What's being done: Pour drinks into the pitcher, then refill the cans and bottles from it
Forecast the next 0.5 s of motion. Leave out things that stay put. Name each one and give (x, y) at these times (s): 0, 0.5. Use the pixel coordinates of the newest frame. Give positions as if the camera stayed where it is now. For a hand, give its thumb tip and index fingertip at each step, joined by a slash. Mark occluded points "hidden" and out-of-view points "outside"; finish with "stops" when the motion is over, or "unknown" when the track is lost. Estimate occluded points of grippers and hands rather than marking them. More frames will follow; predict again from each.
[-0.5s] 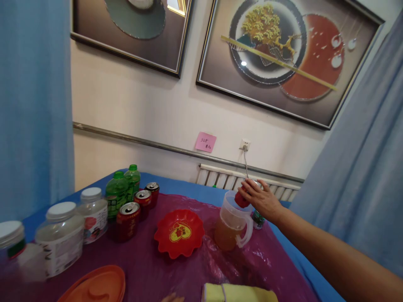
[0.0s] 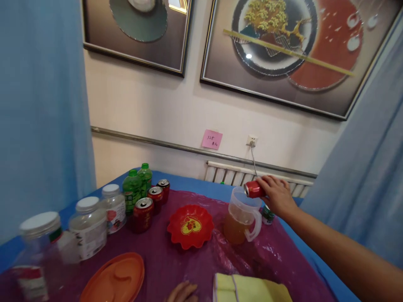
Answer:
red drink can: (254, 190) (226, 261)
right hand: (263, 191)/(257, 180) (224, 275)/(225, 243)

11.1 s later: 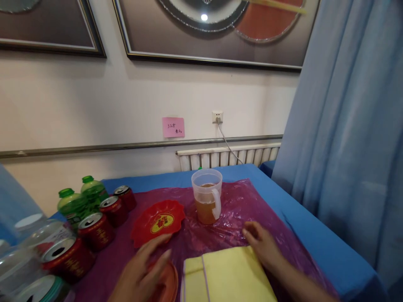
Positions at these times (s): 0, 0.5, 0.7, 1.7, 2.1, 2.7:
clear plastic pitcher: (207, 196) (206, 189) (208, 192) (204, 189) (203, 187) (206, 190)
purple plastic sheet: (192, 235) (217, 231) (216, 231) (209, 235) (210, 231) (213, 228)
left hand: (167, 251)/(170, 236) (217, 184)/(218, 199) (214, 183)/(211, 199) (202, 184)/(199, 203) (201, 181)/(200, 197) (203, 184)/(199, 200)
right hand: (243, 230)/(242, 227) (256, 190)/(260, 193) (254, 189)/(258, 191) (260, 188)/(261, 190) (268, 187)/(270, 191) (321, 260)/(319, 262)

